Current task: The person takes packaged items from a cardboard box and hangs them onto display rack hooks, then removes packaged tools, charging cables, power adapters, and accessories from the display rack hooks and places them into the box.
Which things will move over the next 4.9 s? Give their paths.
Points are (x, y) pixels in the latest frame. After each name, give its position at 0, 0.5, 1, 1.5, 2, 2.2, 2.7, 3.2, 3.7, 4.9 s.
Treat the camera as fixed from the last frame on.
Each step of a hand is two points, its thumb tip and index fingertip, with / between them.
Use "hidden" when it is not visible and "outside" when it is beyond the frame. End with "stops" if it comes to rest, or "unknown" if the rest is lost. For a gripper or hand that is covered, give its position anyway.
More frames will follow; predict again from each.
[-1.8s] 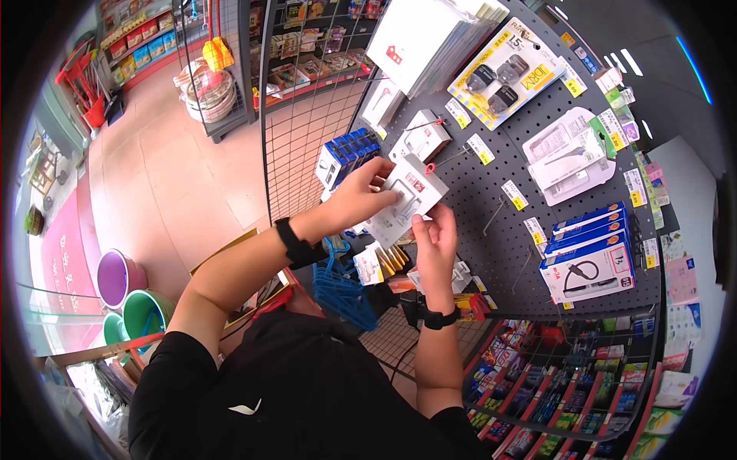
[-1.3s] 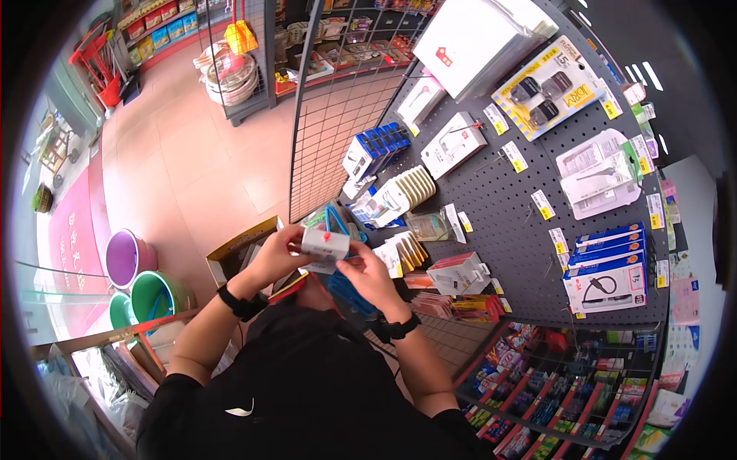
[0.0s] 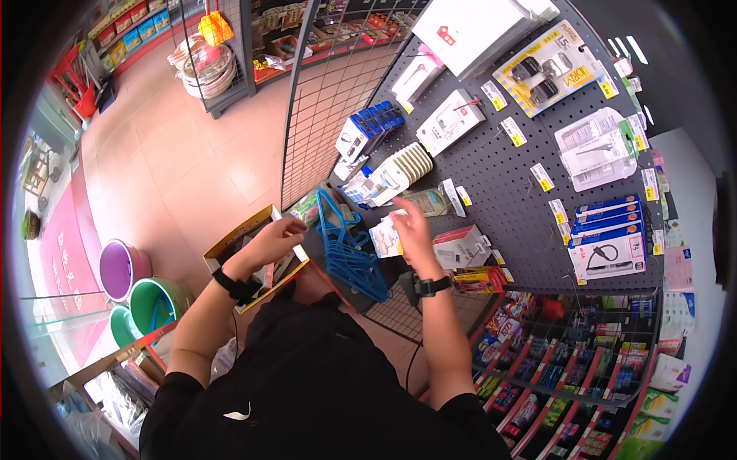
white charger box with red hang loop: (449, 122) (449, 122) (449, 119) (426, 133) (419, 140) (398, 150) (292, 254) (276, 250) (256, 269) (256, 269)
left hand: (302, 237)/(304, 229) (400, 188)/(403, 176) (400, 177)/(403, 165) (410, 150)/(405, 122) (388, 158)/(390, 136) (370, 167)/(371, 139) (284, 270)/(282, 250) (259, 268)/(251, 257) (233, 295)/(226, 297) (244, 311)/(241, 314)
right hand: (392, 214)/(394, 201) (463, 147)/(475, 137) (454, 132)/(463, 128) (442, 143)/(446, 134) (437, 154)/(441, 143) (417, 162)/(421, 146) (304, 260)/(302, 246) (295, 255)/(298, 239) (364, 312)/(362, 312) (379, 336)/(375, 335)

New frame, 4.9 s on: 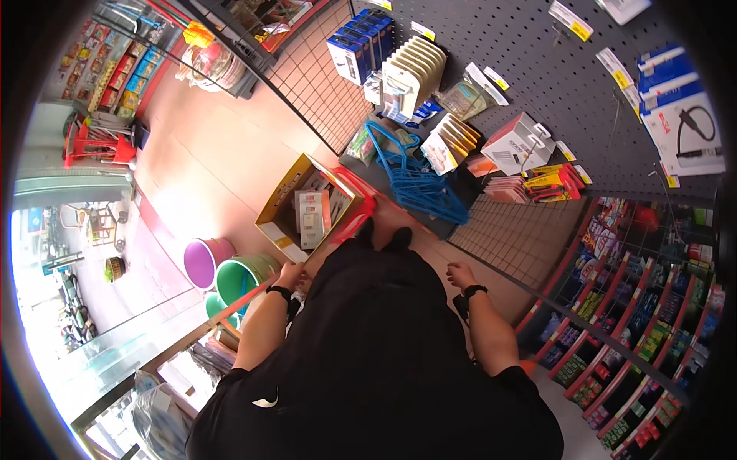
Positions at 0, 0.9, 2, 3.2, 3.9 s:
yellow cardboard box: (309, 208) (326, 216) (278, 192) (268, 191) (261, 177)
left hand: (304, 264)/(303, 268) (314, 259)/(308, 261) (291, 230)/(278, 225) (292, 216)/(295, 209) (284, 199)/(281, 194)
right hand: (449, 265)/(447, 264) (458, 280)/(455, 279) (452, 263)/(449, 262) (414, 277)/(413, 276) (424, 272)/(421, 274)

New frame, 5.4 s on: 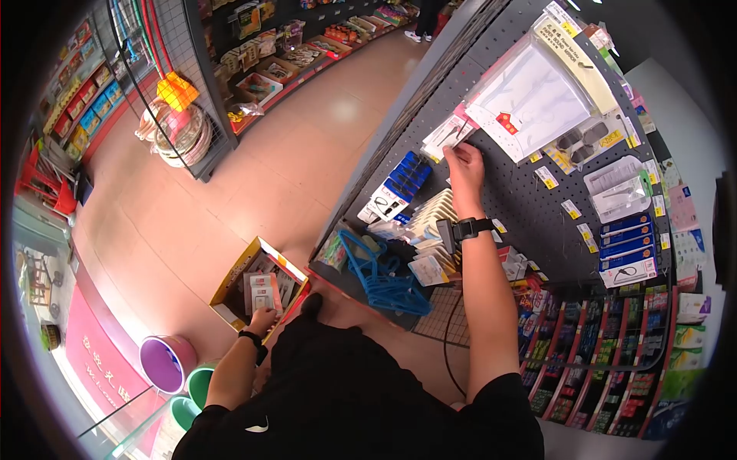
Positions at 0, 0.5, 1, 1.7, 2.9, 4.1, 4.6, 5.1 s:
pink-topped white accessory pack: (448, 135) (446, 140) (426, 170) (367, 271) (351, 281) hidden hidden hidden
left hand: (275, 312)/(278, 314) (274, 313)/(277, 316) (285, 296)/(286, 295) (361, 293)/(368, 294) (354, 307)/(352, 297) (345, 287)/(346, 280) (349, 285)/(352, 280) (344, 281)/(348, 276)
right hand: (447, 148)/(456, 144) (456, 154)/(459, 157) (443, 194)/(449, 193) (386, 287)/(388, 284) (368, 297)/(369, 294) (445, 219)/(443, 212) (456, 148)/(463, 142) (453, 147)/(453, 147)

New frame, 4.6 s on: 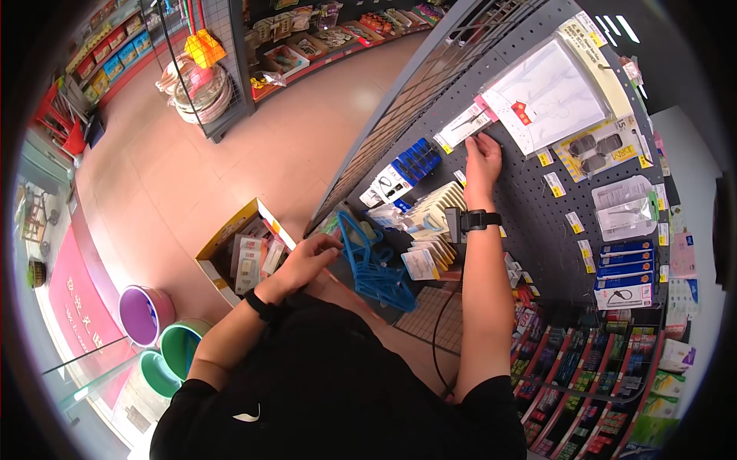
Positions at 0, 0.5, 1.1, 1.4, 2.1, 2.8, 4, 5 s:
pink-topped white accessory pack: (466, 123) (455, 125) (438, 175) (365, 233) (275, 247) (275, 247) (275, 247) hidden
pink-topped white accessory pack: hidden hidden (469, 124) (469, 124) (469, 124) (469, 120) (350, 227) (269, 240)
left hand: (337, 253)/(342, 249) (332, 248)/(338, 245) (357, 236)/(363, 235) (350, 252)/(353, 248) (279, 275)/(279, 271) (311, 273)/(315, 268) (314, 250)/(326, 258) (340, 245)/(344, 243)
right hand: (469, 138)/(477, 135) (466, 135)/(466, 135) (449, 189)/(451, 187) (375, 238)/(378, 235) (399, 215)/(399, 211) (471, 129)/(478, 132) (360, 234)/(363, 232) (459, 151)/(462, 148)

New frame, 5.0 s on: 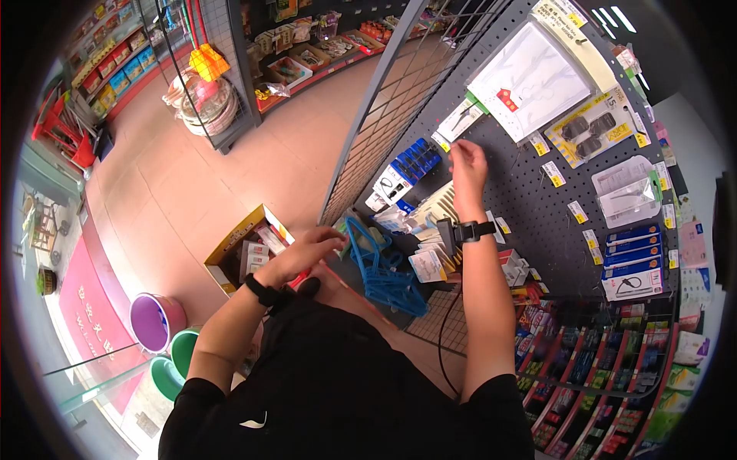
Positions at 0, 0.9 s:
left hand: (339, 242)/(344, 241) (462, 124)/(458, 100)
right hand: (453, 146)/(457, 143) (472, 125)/(474, 124)

